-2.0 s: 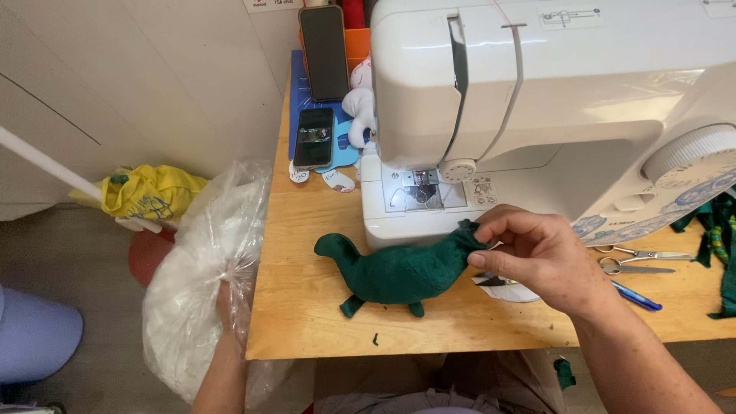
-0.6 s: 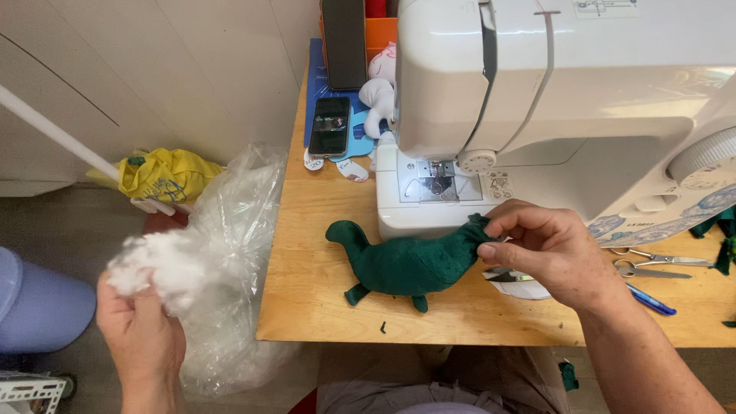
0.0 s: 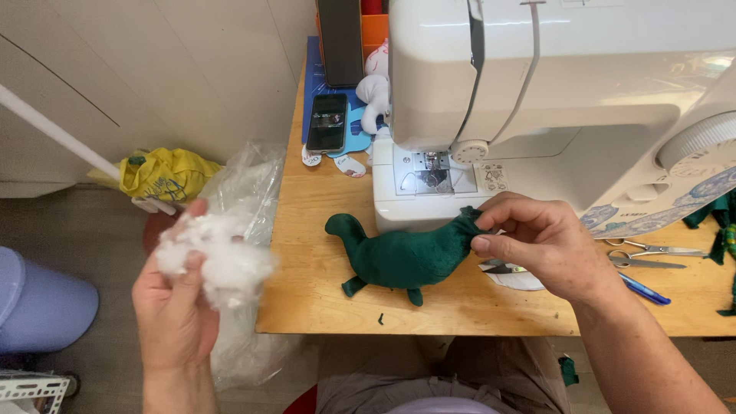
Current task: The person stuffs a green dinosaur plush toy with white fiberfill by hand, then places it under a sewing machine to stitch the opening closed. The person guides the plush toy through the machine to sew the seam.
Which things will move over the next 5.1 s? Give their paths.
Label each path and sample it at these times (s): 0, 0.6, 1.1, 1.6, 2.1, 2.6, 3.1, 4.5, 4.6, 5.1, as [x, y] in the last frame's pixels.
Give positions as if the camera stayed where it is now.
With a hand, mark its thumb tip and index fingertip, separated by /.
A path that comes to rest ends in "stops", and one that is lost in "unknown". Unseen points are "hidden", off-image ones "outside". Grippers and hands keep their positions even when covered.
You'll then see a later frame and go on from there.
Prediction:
green dinosaur plush toy: [405, 258] [350, 257] [418, 282] [424, 282] [428, 284] [429, 276] [395, 291] [340, 231] [340, 228] [338, 222]
clump of white fiberfill: [219, 258] [458, 213] [456, 230] [440, 229] [424, 206] [435, 222] [443, 260] [438, 257] [437, 253] [418, 270]
left hand: [200, 262]/[198, 223] [443, 232]/[424, 207] [446, 251]/[447, 233] [425, 223]/[430, 227] [391, 228]/[393, 192] [429, 250]/[429, 224] [462, 249]/[440, 245] [426, 246]/[428, 234] [424, 248]/[426, 234] [407, 254]/[402, 247]
right hand: [477, 251]/[478, 239] [462, 261]/[470, 226] [458, 245]/[466, 213] [477, 233]/[477, 227] [466, 235]/[465, 206] [464, 231]/[475, 212] [467, 243]/[470, 227] [469, 254]/[470, 258] [450, 252]/[468, 256] [458, 241]/[452, 253]

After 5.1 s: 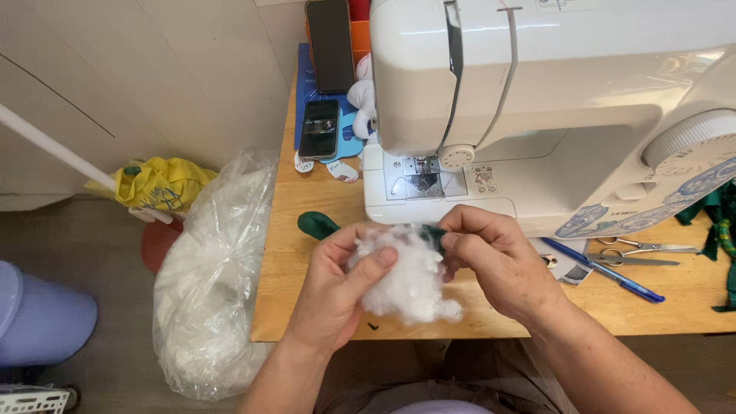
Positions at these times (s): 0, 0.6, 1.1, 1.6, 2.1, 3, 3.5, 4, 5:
green dinosaur plush toy: [327, 229] [346, 229] [343, 237] [355, 237] [397, 264] [350, 225] [347, 221] [356, 170] [354, 174]
clump of white fiberfill: [405, 276] [433, 273] [429, 274] [396, 292] [368, 269] [396, 297] [367, 286] [395, 276] [371, 266]
left hand: [393, 260]/[388, 254] [437, 290]/[410, 253] [403, 278]/[396, 281] [399, 317]/[386, 282] [369, 278]/[365, 245] [407, 297]/[377, 270] [361, 272]/[346, 275] [381, 280]/[392, 265] [374, 268]/[367, 244]
right hand: [446, 245]/[440, 258] [425, 272]/[432, 264] [428, 271]/[428, 270] [440, 260]/[429, 256] [436, 278]/[429, 271] [392, 294]/[384, 277] [385, 288]/[390, 294] [405, 259]/[408, 271] [400, 257]/[405, 267]

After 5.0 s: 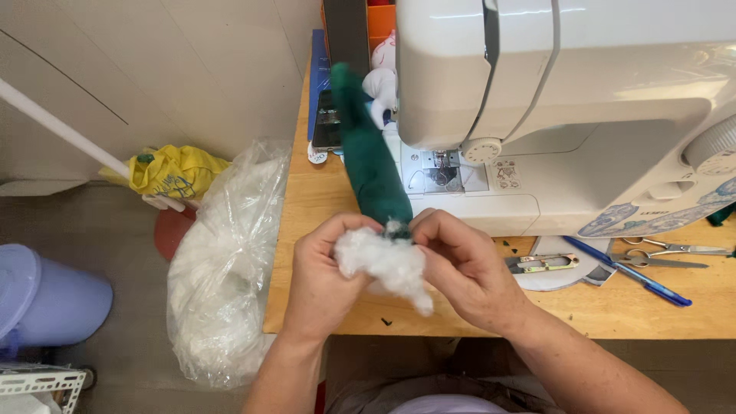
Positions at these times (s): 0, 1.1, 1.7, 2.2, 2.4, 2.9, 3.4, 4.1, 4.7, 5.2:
green dinosaur plush toy: [370, 167] [384, 164] [372, 142] [374, 130] [373, 130] [363, 147] [370, 121] [373, 150] [379, 149] [394, 187]
clump of white fiberfill: [386, 262] [408, 262] [416, 226] [395, 216] [400, 210] [417, 224] [388, 202] [449, 215] [440, 206] [482, 193]
left hand: [389, 265]/[382, 239] [411, 249]/[408, 215] [440, 258]/[425, 192] [391, 204]/[398, 184] [412, 216]/[382, 164] [425, 228]/[411, 226] [395, 199]/[397, 171] [439, 204]/[442, 215] [429, 231]/[425, 222] [453, 242]/[442, 189]
right hand: [418, 254]/[423, 264] [438, 258]/[440, 267] [441, 226]/[439, 233] [411, 237]/[418, 246] [442, 208]/[444, 218] [433, 222]/[431, 231] [409, 237]/[414, 244] [454, 217]/[458, 226] [477, 214]/[474, 229] [500, 198]/[503, 187]

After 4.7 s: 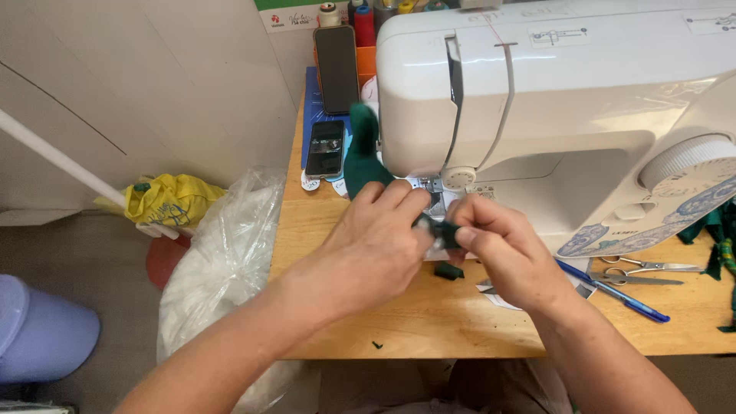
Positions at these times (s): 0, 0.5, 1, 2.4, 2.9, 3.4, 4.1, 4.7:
green dinosaur plush toy: [370, 178] [384, 213] [383, 219] [386, 211] [390, 214] [391, 218] [397, 216] [397, 215]
clump of white fiberfill: [428, 230] [466, 218] hidden hidden hidden hidden hidden hidden
left hand: [418, 253]/[415, 246] [440, 264]/[429, 214] [448, 260]/[445, 232] [462, 246]/[448, 205] [462, 252]/[445, 202] [461, 259]/[454, 213] [461, 258]/[460, 213] [467, 254]/[464, 208]
right hand: [461, 237]/[459, 252] [483, 222]/[485, 212] [458, 246]/[464, 230] [456, 229]/[446, 243] [476, 226]/[472, 215] [470, 230]/[473, 220] [486, 244]/[491, 232] [468, 252]/[482, 244]

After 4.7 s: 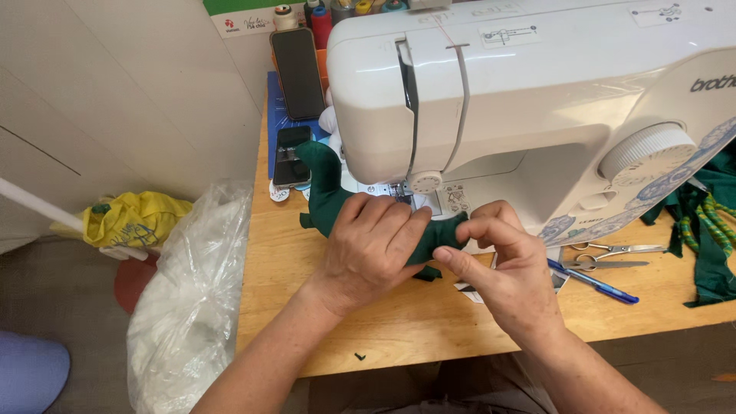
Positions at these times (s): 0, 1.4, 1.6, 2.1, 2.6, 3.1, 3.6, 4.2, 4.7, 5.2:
green dinosaur plush toy: [366, 225] [372, 229] [373, 229] [381, 232] [373, 227] [371, 226] [370, 227] [381, 222] [360, 221] [362, 240]
left hand: [440, 259]/[433, 214] [443, 267]/[432, 217] [444, 271]/[434, 217] [453, 271]/[448, 222] [469, 280]/[471, 250] [474, 281]/[457, 250] [437, 266]/[441, 271] [461, 261]/[459, 281] [459, 268]/[445, 241] [447, 285]/[446, 270]
right hand: [440, 258]/[454, 248] [471, 241]/[468, 227] [462, 249]/[463, 235] [476, 243]/[480, 228] [491, 242]/[470, 224] [467, 255]/[451, 236] [459, 254]/[466, 245] [493, 240]/[472, 227] [477, 240]/[488, 242] [469, 256]/[456, 226]

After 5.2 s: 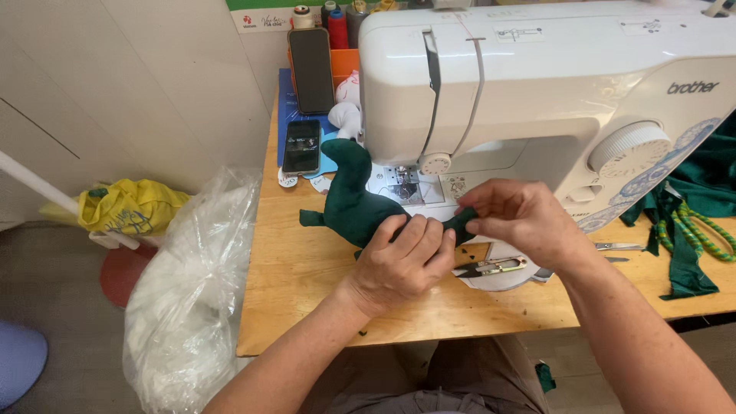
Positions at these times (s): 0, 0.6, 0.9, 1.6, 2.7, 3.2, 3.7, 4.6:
green dinosaur plush toy: [373, 216] [365, 216] [361, 216] [363, 214] [361, 212] [392, 242] [366, 253] [349, 183]
left hand: [451, 255]/[449, 244] [446, 243]/[447, 236] [446, 244]/[447, 235] [446, 249]/[444, 224] [411, 246]/[426, 229] [382, 270]/[400, 217] [387, 268]/[396, 224] [362, 171]/[358, 172]
right hand: [469, 237]/[458, 209] [469, 219]/[472, 191] [462, 209]/[454, 189] [466, 217]/[462, 176] [487, 206]/[470, 187] [458, 251]/[447, 229] [440, 238]/[436, 233] [414, 219]/[421, 226]

